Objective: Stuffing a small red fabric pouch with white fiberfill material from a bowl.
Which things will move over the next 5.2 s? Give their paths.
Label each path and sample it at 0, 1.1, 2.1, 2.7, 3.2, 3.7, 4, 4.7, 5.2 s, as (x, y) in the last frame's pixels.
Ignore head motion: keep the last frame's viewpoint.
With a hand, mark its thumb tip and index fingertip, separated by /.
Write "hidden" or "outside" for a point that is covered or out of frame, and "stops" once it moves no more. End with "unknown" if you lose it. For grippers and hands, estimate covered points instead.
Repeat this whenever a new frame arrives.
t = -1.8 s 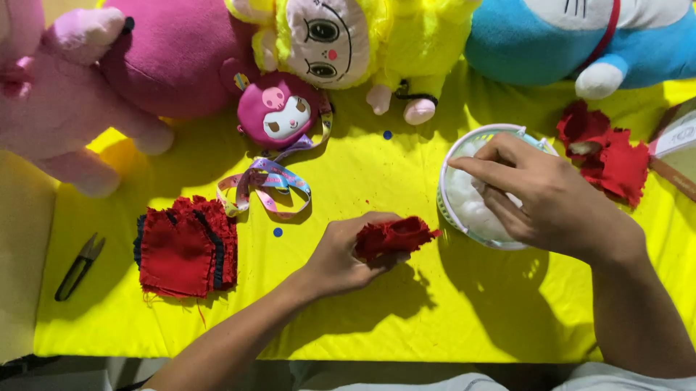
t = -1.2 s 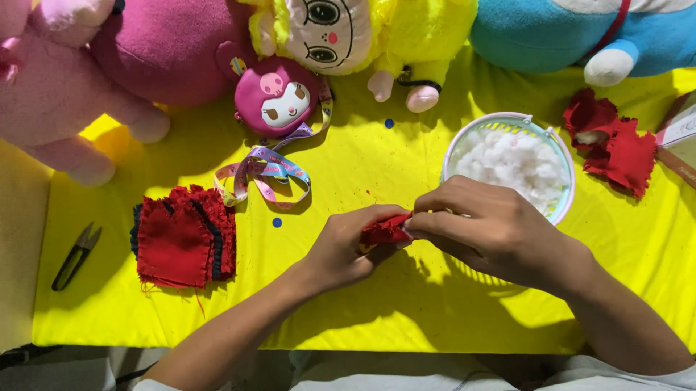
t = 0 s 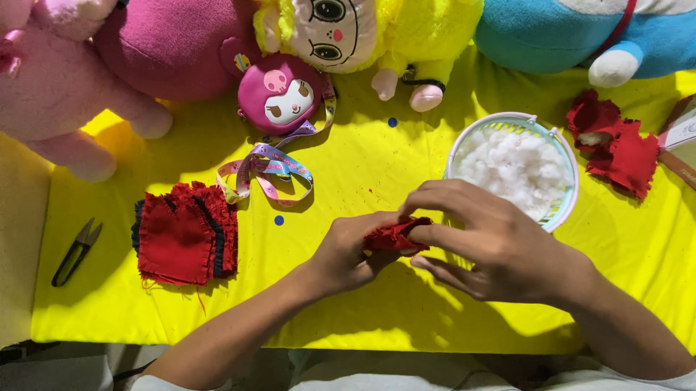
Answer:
right hand: (414, 257)/(411, 236) (435, 240)/(429, 230) (440, 247)/(425, 230) (466, 201)/(456, 176) (492, 174)/(483, 161) (512, 167)/(490, 160) (541, 169)/(519, 174) (503, 190)/(506, 184) (506, 219)/(492, 206)

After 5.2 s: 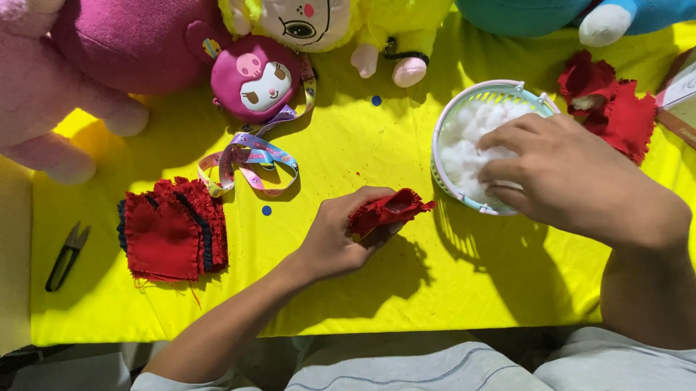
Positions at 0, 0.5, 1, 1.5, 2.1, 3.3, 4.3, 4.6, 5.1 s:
small red fabric pouch: (386, 213) (383, 210) (373, 207) (372, 206) (380, 230) (386, 225) stops
left hand: (399, 231)/(399, 197) (395, 227)/(396, 196) (386, 230)/(383, 193) (384, 224)/(382, 184) (400, 248)/(403, 212) (385, 230)/(395, 209) (399, 238)/(399, 211) (395, 237)/(401, 217) (392, 232)/(405, 209)
right hand: (500, 195)/(485, 183) (485, 189)/(485, 187) (485, 175)/(482, 162) (480, 163)/(465, 136) (411, 226)/(400, 220) (418, 227)/(423, 226) (412, 233)/(406, 215) (416, 226)/(395, 209) (418, 228)/(398, 208)

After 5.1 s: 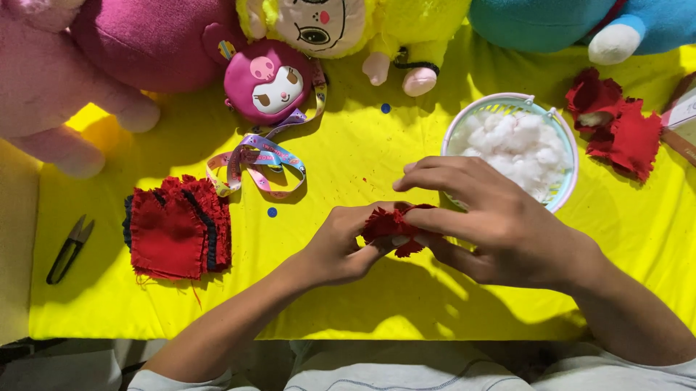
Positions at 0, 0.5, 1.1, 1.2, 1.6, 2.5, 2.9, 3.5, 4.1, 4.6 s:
left hand: (397, 238)/(411, 216) (396, 242)/(410, 216) (393, 233)/(409, 209) (395, 236)/(410, 211) (408, 250)/(410, 210) (402, 241)/(410, 215) (411, 247)/(417, 210) (406, 249)/(418, 216) stops
right hand: (424, 235)/(406, 214) (414, 256)/(402, 236) (432, 235)/(418, 219) (434, 235)/(424, 221) (436, 236)/(425, 221) (456, 251)/(427, 221) (506, 150)/(502, 118) (496, 170)/(509, 149) (468, 141)/(485, 136) (465, 153)/(477, 151)

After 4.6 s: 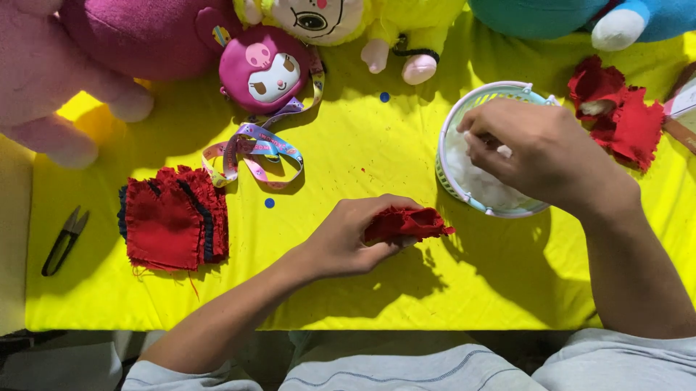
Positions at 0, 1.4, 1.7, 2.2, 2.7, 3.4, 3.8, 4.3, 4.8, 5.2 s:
small red fabric pouch: (405, 225) (388, 222) (387, 221) (388, 216) (391, 223) (400, 217) stops
left hand: (406, 243)/(419, 210) (396, 231)/(404, 211) (398, 229)/(404, 212) (392, 225)/(406, 204) (400, 236)/(406, 206) (403, 231)/(411, 202) (401, 227)/(409, 201) (403, 228)/(411, 199) (401, 225)/(409, 196) (398, 224)/(406, 198)
right hand: (467, 141)/(479, 140) (423, 234)/(396, 219) (427, 240)/(396, 212) (423, 235)/(403, 206) (431, 247)/(411, 219) (471, 161)/(480, 154) (486, 130)/(497, 141) (470, 149)/(466, 133) (480, 140)/(478, 139) (481, 139)/(486, 132)

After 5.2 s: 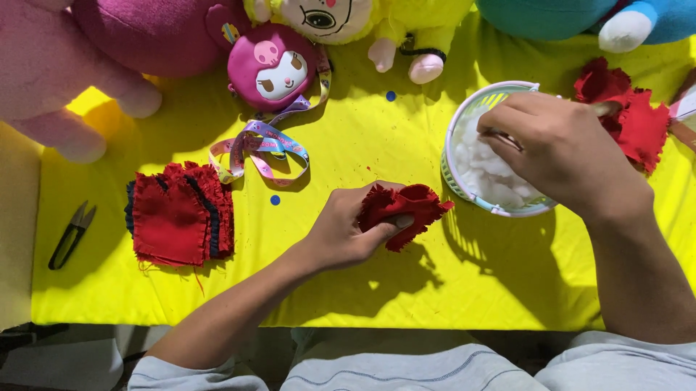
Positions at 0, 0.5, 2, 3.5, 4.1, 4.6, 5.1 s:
small red fabric pouch: (402, 211) (400, 210) (402, 212) (397, 207) (384, 196) (392, 206) (387, 210)
tuft of white fiberfill: hidden hidden (453, 148) (412, 200) hidden hidden hidden
left hand: (403, 222)/(411, 197) (401, 222)/(411, 197) (404, 225)/(413, 196) (398, 217)/(406, 189) (387, 204)/(394, 179) (407, 221)/(410, 195) (399, 218)/(408, 190)
right hand: (486, 138)/(492, 132) (497, 146)/(496, 142) (477, 164)/(456, 139) (471, 194)/(432, 186) (424, 215)/(430, 181) (429, 205)/(427, 186) (422, 224)/(416, 204)

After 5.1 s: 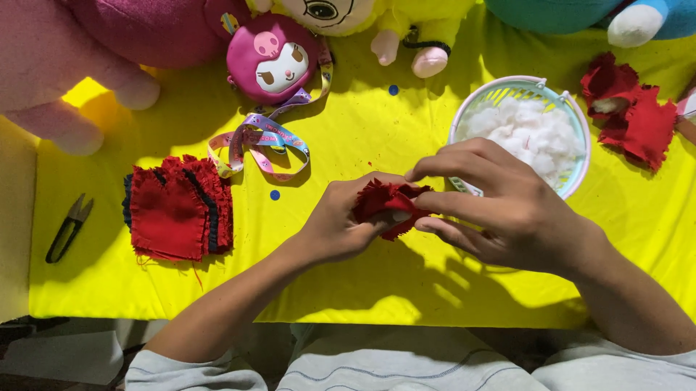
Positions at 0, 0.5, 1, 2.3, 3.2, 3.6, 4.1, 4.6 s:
small red fabric pouch: (389, 206) (391, 212) (391, 212) (395, 212) (401, 215) (396, 213) (392, 212) (399, 220)
left hand: (401, 215)/(410, 187) (403, 218)/(411, 200) (398, 219)/(410, 195) (418, 238)/(421, 204) (404, 229)/(417, 201) (409, 229)/(416, 198) (411, 230)/(413, 197) (407, 235)/(417, 207)
right hand: (425, 221)/(420, 201) (422, 228)/(403, 202) (422, 238)/(404, 206) (441, 217)/(427, 199) (425, 224)/(426, 211) (429, 223)/(430, 211) (419, 235)/(420, 211) (411, 249)/(410, 220)

